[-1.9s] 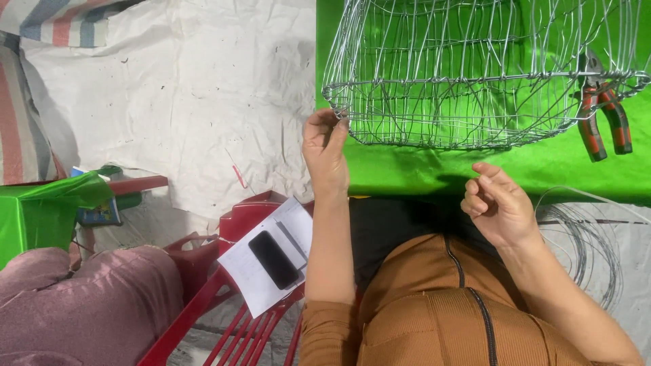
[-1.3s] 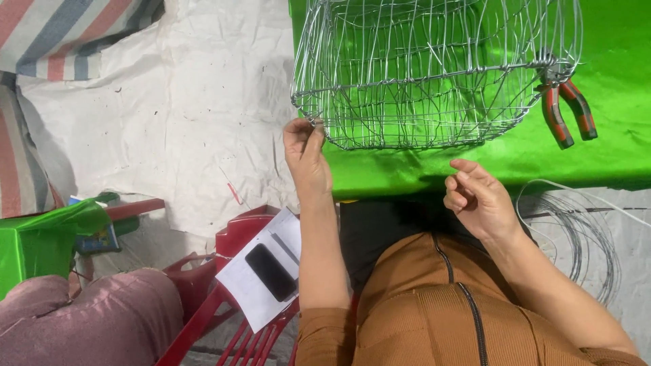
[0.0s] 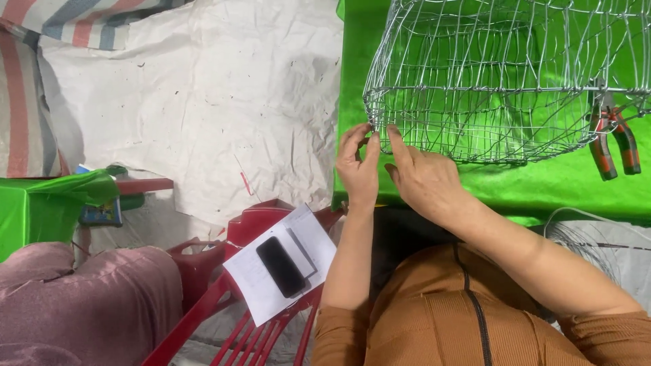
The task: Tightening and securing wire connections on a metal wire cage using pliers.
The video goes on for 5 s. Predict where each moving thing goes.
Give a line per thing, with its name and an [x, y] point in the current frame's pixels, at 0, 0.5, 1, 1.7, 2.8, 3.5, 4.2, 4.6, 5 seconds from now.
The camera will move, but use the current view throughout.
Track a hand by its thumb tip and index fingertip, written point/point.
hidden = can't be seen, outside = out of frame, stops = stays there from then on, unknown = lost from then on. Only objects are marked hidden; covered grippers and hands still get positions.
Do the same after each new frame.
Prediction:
metal wire cage: [500, 73] [507, 73] [510, 65] [496, 58] [481, 44] [508, 51] [522, 23] [522, 18] [517, 14]
left hand: [377, 137]/[371, 127] [377, 133]/[372, 128] [366, 121]/[369, 121] [363, 125]/[359, 129] [358, 136]/[361, 144] [383, 145]/[383, 142] [410, 71]/[386, 46] [404, 54]/[389, 31] [391, 63]/[382, 45]
right hand: [393, 162]/[391, 124] [398, 157]/[391, 125] [394, 167]/[391, 125] [447, 189]/[452, 159] [558, 167]/[554, 142] [583, 142]/[599, 129] outside outside [629, 70]/outside

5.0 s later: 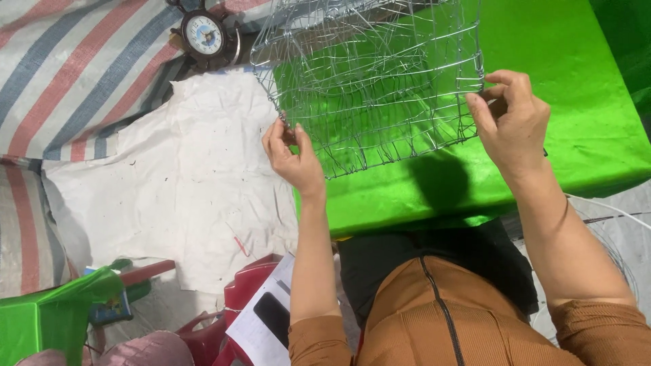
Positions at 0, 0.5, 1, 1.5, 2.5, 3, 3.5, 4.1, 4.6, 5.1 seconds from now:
metal wire cage: [371, 73] [374, 72] [374, 71] [373, 69] [378, 65] [380, 68] [382, 40] [378, 63] [374, 70] [375, 72]
left hand: [298, 127]/[285, 117] [299, 131]/[286, 125] [298, 134]/[289, 128] [300, 135]/[288, 129] [304, 135]/[295, 130] [305, 131]/[295, 125] [287, 76]/[271, 60] [286, 106]/[274, 93] [278, 133]/[254, 119] [341, 118]/[321, 99]
right hand: [472, 90]/[489, 82] [466, 94]/[487, 83] [477, 96]/[480, 92] [479, 98]/[479, 94] [483, 85]/[484, 66] [483, 82]/[486, 62] [499, 32]/[503, 7] [486, 76]/[494, 57] [474, 96]/[480, 80] [474, 100]/[485, 82]

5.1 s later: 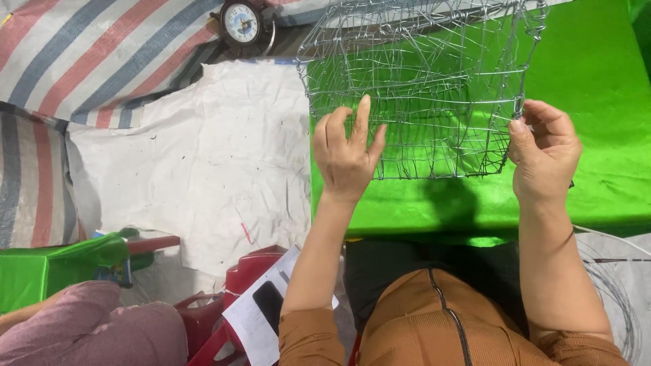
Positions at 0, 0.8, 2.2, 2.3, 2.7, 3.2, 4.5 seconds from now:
left hand: [381, 121]/[366, 100] [371, 125]/[360, 108] [347, 136]/[334, 124] [347, 138]/[331, 126] [324, 124]/[321, 117] [319, 125]/[318, 118] [323, 133]/[320, 123]
right hand: [513, 121]/[526, 105] [510, 121]/[522, 108] [506, 128]/[520, 114] stops

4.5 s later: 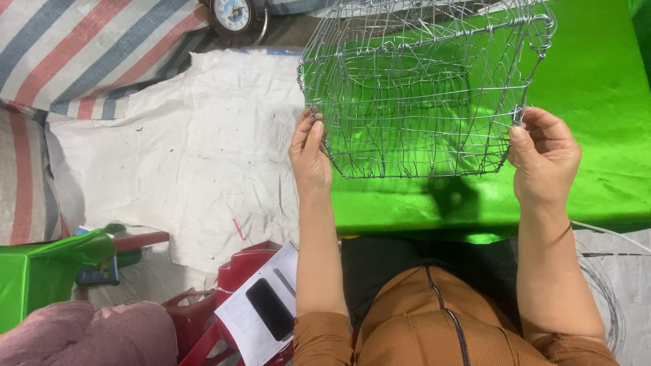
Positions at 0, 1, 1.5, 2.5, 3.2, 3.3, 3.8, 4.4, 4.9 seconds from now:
left hand: [320, 126]/[317, 116] [323, 146]/[317, 131] [330, 138]/[310, 124] [318, 143]/[317, 138] [322, 141]/[316, 132] [320, 140]/[317, 133] [323, 149]/[317, 141] [326, 137]/[328, 134] [317, 130]/[321, 128]

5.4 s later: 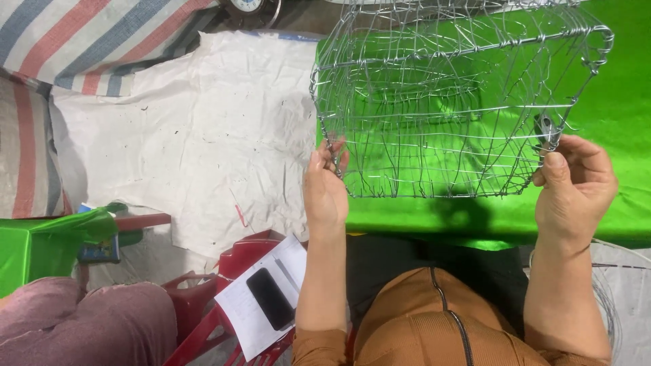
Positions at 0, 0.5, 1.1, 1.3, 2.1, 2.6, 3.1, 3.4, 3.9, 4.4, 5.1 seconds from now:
metal wire cage: [453, 91] [453, 110] [437, 120] [434, 120] [426, 114] [427, 113] [430, 116] [432, 117] [432, 115] [434, 115] [436, 120]
left hand: [314, 155]/[328, 153] [319, 192]/[324, 178] [317, 191]/[323, 201] [314, 184]/[311, 167] [316, 183]/[314, 174] [315, 185]/[309, 176] [316, 185]/[317, 180] [318, 185]/[316, 177] [320, 186]/[319, 177] [324, 188]/[321, 178] [326, 192]/[323, 184]
right hand: [550, 154]/[562, 141] [562, 180]/[573, 169] [547, 175]/[555, 168] [544, 177]/[551, 170] [520, 183]/[545, 164] [525, 183]/[547, 159] [532, 178]/[545, 159] [535, 178]/[545, 159] stops

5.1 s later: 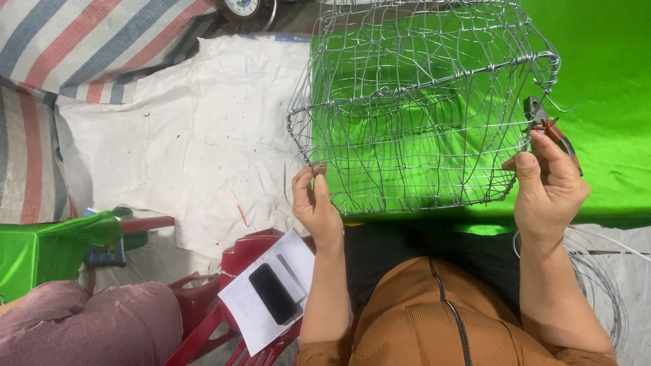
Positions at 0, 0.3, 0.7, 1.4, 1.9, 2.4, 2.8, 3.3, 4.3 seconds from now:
metal wire cage: [422, 104] [423, 102] [423, 103] [424, 103] [426, 103] [410, 81] [417, 79] [421, 97] [431, 104]
left hand: [319, 179]/[315, 172] [320, 180]/[312, 171] [318, 177]/[317, 174] [317, 177]/[315, 168] [327, 188]/[320, 168] [318, 149]/[305, 130] [321, 148]/[305, 130] [320, 183]/[314, 165] [331, 147]/[305, 112]
right hand: [522, 153]/[533, 136] [522, 151]/[532, 135] [523, 151]/[532, 134] [521, 152]/[532, 135] [524, 148]/[533, 132] [517, 106]/[530, 86] [533, 116]/[541, 101] [526, 162]/[532, 148] [520, 176]/[535, 156]

